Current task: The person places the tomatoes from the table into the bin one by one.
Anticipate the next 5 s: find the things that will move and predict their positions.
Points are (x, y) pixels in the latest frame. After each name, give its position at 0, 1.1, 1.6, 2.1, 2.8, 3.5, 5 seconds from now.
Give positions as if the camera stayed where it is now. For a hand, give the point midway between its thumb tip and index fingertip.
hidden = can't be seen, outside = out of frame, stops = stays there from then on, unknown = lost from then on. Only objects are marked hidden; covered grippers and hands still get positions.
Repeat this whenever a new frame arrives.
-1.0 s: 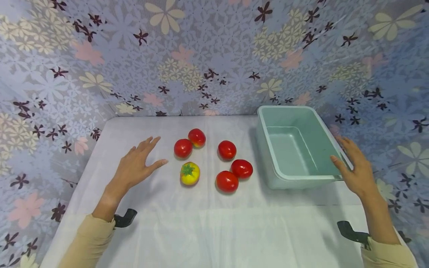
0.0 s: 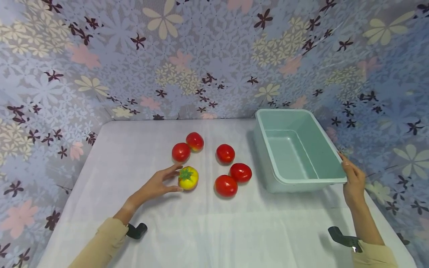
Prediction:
pale green plastic bin: (295, 150) (295, 151) (296, 151) (288, 151) (281, 154) stops
yellow-topped tomato with green stem: (188, 178) (186, 176) (189, 172) (207, 158) (234, 142) (266, 141) (287, 177)
left hand: (189, 175) (191, 175) (195, 171) (212, 157) (236, 140) (267, 138) (242, 148)
right hand: (342, 158) (342, 163) (342, 163) (335, 163) (328, 164) stops

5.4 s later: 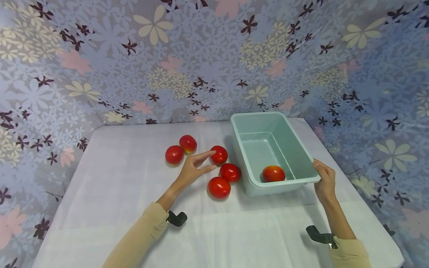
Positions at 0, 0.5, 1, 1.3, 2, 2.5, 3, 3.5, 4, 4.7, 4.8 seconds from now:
red tomato: (219, 188) (219, 188) (219, 187) (219, 187) (220, 187) (226, 173) (233, 159) (245, 145) (253, 135) (257, 136) (257, 136)
left hand: (219, 159) (219, 173) (223, 182) (223, 184) (223, 183) (228, 169) (235, 154) (245, 139) (254, 131) (258, 131) (258, 131)

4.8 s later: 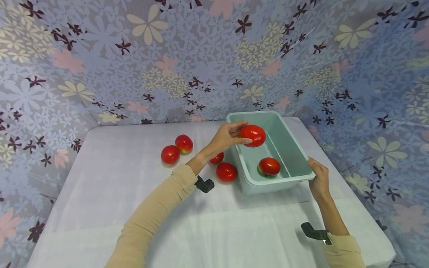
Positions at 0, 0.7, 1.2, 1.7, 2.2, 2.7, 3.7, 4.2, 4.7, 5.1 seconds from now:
red tomato: (252, 136) (269, 176) stops
left hand: (253, 131) (250, 133) (237, 132) (228, 133) (229, 146) (231, 158) (231, 169) (229, 170) (227, 170) (226, 167)

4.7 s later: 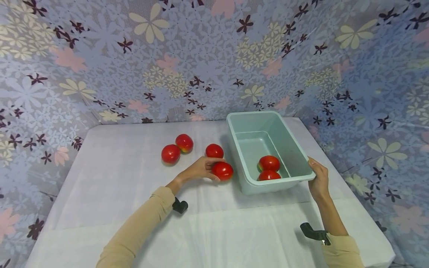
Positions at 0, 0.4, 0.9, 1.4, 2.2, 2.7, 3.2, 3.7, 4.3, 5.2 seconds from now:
red tomato: (223, 170) (221, 169) (219, 160) (217, 149) (236, 130) (249, 133) (254, 135) (255, 137) (259, 143) (253, 171)
left hand: (228, 169) (226, 167) (223, 159) (221, 147) (237, 128) (251, 132) (256, 133) (258, 136) (264, 141) (241, 130)

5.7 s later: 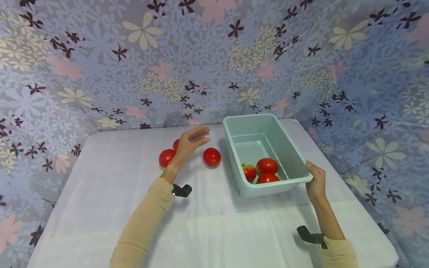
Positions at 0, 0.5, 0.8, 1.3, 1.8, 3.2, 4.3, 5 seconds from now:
red tomato: (212, 157) (212, 157) (212, 157) (212, 157) (211, 156) (207, 141) (217, 124) (230, 127)
left hand: (214, 134) (212, 144) (212, 147) (213, 151) (215, 152) (210, 137) (219, 123) (232, 124)

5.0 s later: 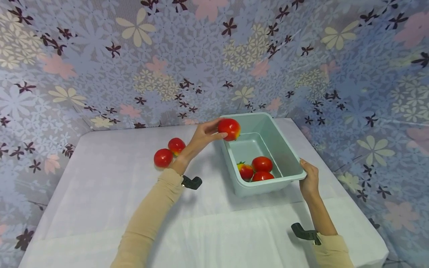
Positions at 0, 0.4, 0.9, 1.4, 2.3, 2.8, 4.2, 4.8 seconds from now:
red tomato: (229, 130) (235, 131) (240, 134) (243, 136) (234, 151) stops
left hand: (230, 126) (236, 128) (242, 129) (247, 133) (246, 135) (231, 128) (182, 135) (165, 142)

